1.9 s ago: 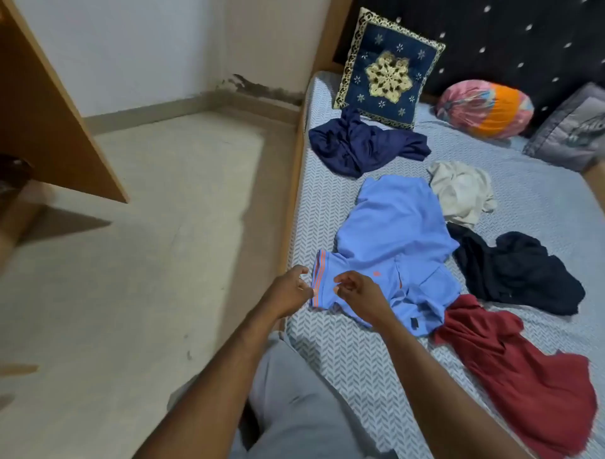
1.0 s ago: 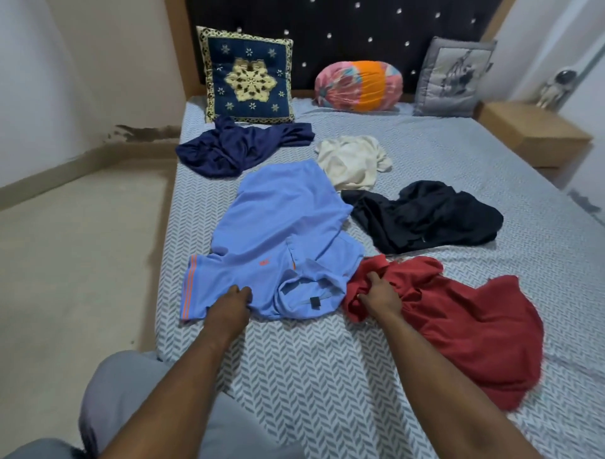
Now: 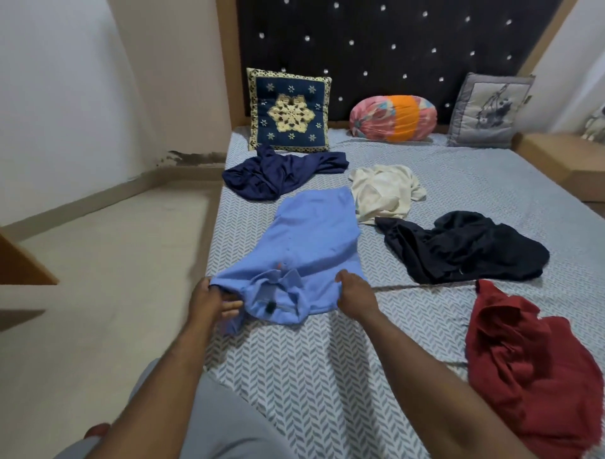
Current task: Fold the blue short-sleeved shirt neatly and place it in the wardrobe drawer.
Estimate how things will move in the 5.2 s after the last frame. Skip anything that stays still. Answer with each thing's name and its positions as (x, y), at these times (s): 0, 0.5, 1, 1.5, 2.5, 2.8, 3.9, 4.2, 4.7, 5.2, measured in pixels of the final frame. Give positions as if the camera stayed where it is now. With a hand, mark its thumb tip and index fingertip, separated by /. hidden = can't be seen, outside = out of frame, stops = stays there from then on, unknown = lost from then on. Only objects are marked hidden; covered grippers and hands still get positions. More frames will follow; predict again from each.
blue short-sleeved polo shirt: (304, 254) (296, 259) (287, 264) (284, 262) (322, 298) (314, 295) (330, 278) (328, 275) (332, 265) (314, 279)
left hand: (219, 282)/(227, 282) (226, 298)/(239, 299) (198, 291)/(215, 296) (185, 293)/(201, 295) (349, 265)/(350, 241) (302, 310)/(303, 291) (279, 313)/(285, 294) (280, 296)/(279, 296) (284, 259)/(265, 265) (225, 292)/(235, 285)
right hand: (340, 293)/(341, 285) (314, 310)/(317, 310) (307, 315)/(313, 313) (304, 300)/(312, 307) (388, 321)/(391, 323) (391, 312)/(401, 327) (355, 336)/(345, 325) (369, 311)/(368, 308) (374, 258)/(391, 267) (368, 299)/(371, 291)

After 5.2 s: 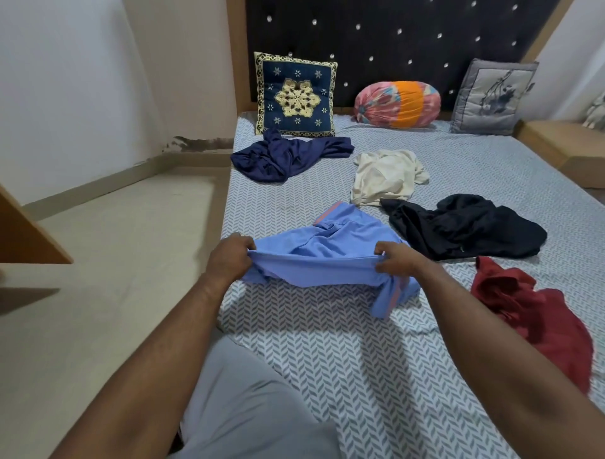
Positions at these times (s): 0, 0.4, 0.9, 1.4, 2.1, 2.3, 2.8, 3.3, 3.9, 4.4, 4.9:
blue short-sleeved polo shirt: (323, 254) (324, 259) (328, 263) (338, 113) (328, 232) (324, 254) (321, 288) (325, 287) stops
left hand: (243, 261)/(252, 255) (229, 275)/(242, 277) (231, 298)/(235, 308) (242, 48)/(250, 39) (229, 280)/(237, 279) (230, 312)/(235, 308) (230, 365)/(227, 346) (281, 335)/(283, 306) (307, 338)/(310, 286) (325, 284)/(318, 254) (327, 289)/(330, 237)
right hand: (376, 269)/(379, 262) (399, 269)/(396, 280) (384, 305)/(392, 302) (420, 107)/(442, 75) (405, 262)/(401, 250) (408, 290)/(404, 280) (411, 334)/(406, 321) (425, 338)/(433, 342) (447, 345)/(460, 348) (453, 289)/(451, 281) (422, 245)/(433, 251)

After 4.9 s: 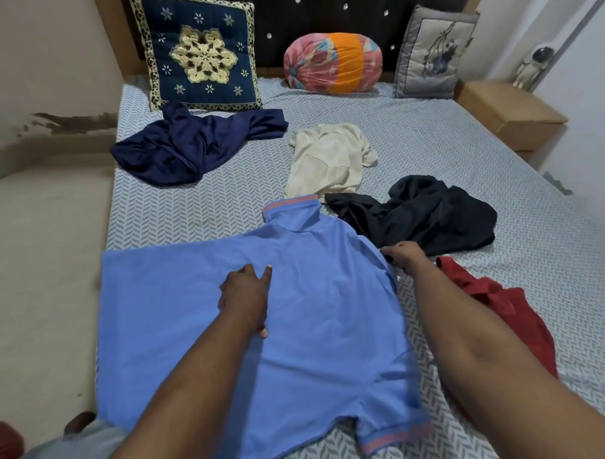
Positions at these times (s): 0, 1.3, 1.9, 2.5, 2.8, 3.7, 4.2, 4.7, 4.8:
blue short-sleeved polo shirt: (269, 326) (269, 332) (265, 322) (266, 329) (265, 334) (266, 358) (261, 343) (257, 310) (255, 312)
left hand: (268, 340)/(267, 261) (269, 321)/(256, 252) (258, 298)/(238, 234) (250, 357)/(251, 330) (256, 414)/(248, 401) outside (114, 444)/(121, 433) (96, 389)/(105, 359) (110, 386)/(105, 348)
right hand: (378, 252)/(391, 259) (367, 237)/(374, 225) (316, 205)/(320, 195) (403, 321)/(414, 320) (403, 335)/(416, 339) (359, 417)/(353, 405) (349, 351)/(346, 354) (321, 303)/(320, 299) (306, 312)/(321, 295)

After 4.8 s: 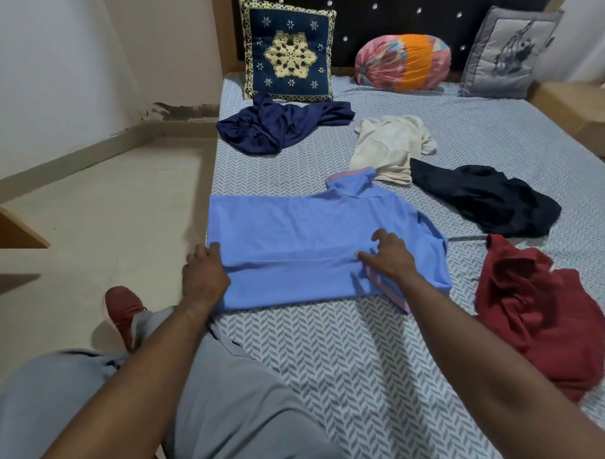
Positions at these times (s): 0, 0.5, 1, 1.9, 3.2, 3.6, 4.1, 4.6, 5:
blue short-sleeved polo shirt: (321, 246) (325, 246) (322, 248) (322, 243) (320, 256) (325, 258) (322, 258) stops
left hand: (217, 277)/(215, 252) (312, 299)/(300, 264) (313, 297)/(295, 257) (283, 274)/(252, 257) (205, 228)/(216, 225) (231, 248)/(231, 234) (302, 271)/(288, 235) (304, 270)/(289, 235) (304, 272)/(286, 226)
right hand: (361, 255)/(375, 244) (396, 295)/(393, 279) (440, 262)/(446, 256) (408, 263)/(419, 251) (361, 224)/(363, 221) (348, 224)/(360, 220) (356, 211)/(370, 193) (393, 230)/(400, 227) (402, 218)/(416, 209)

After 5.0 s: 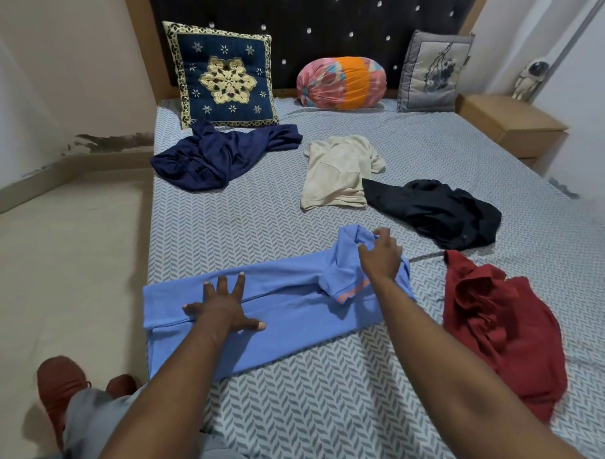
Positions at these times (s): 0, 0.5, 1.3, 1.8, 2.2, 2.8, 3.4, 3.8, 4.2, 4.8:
right hand: (362, 248)/(375, 237) (354, 238)/(350, 236) (365, 246)/(367, 244) (350, 236)/(351, 221) (375, 252)/(369, 244) (342, 248)/(342, 243) (389, 242)/(384, 243) (401, 291)/(402, 287) (412, 307)/(407, 296) (417, 300)/(419, 297)

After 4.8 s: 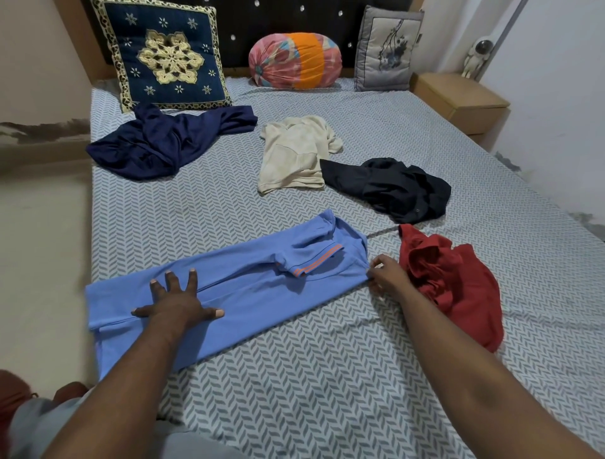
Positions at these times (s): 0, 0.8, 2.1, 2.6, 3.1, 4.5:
blue short-sleeved polo shirt: (238, 291) (243, 293) (268, 282) (268, 280) (268, 280) (252, 284)
left hand: (226, 312)/(193, 268) (141, 319)/(116, 299) (205, 347)/(196, 328) (167, 344)/(157, 324) (177, 341)/(177, 344) (220, 312)/(203, 286)
right hand: (373, 273)/(375, 270) (283, 242)/(278, 228) (175, 278)/(187, 263) (187, 273)/(180, 264) (150, 310)/(168, 299) (297, 266)/(284, 238)

